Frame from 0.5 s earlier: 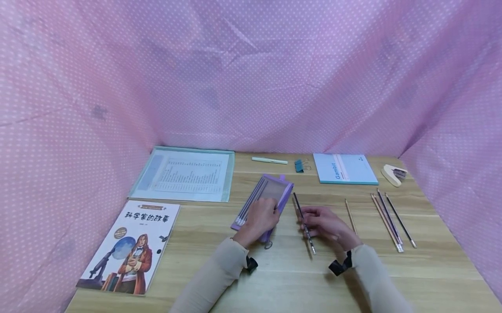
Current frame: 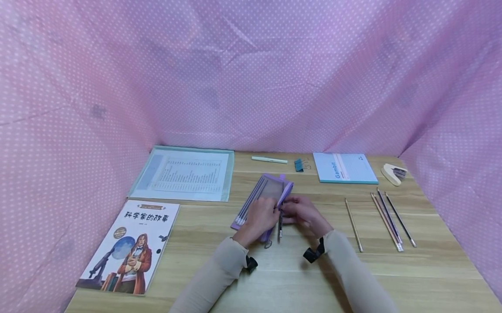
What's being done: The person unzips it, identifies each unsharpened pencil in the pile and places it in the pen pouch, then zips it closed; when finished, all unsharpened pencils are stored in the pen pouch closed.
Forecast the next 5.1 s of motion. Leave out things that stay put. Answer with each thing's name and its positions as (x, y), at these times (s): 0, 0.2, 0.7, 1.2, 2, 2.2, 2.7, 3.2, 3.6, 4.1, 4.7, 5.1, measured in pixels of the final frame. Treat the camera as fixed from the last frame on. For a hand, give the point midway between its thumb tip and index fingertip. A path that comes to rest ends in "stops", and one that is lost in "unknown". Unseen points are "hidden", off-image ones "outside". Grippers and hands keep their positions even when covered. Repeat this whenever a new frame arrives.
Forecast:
purple mesh pen pouch: (264, 205) (264, 205) (263, 204) (263, 204) (263, 205) (264, 206) (264, 207) (266, 201) (272, 198) stops
left hand: (275, 213) (274, 213) (275, 213) (276, 213) (273, 215) (263, 223) (259, 238) (246, 223) (246, 214) stops
right hand: (280, 207) (278, 204) (287, 205) (305, 186) (287, 184) (287, 184) (288, 184) (296, 191) (304, 198) (284, 209) (245, 233) (242, 234)

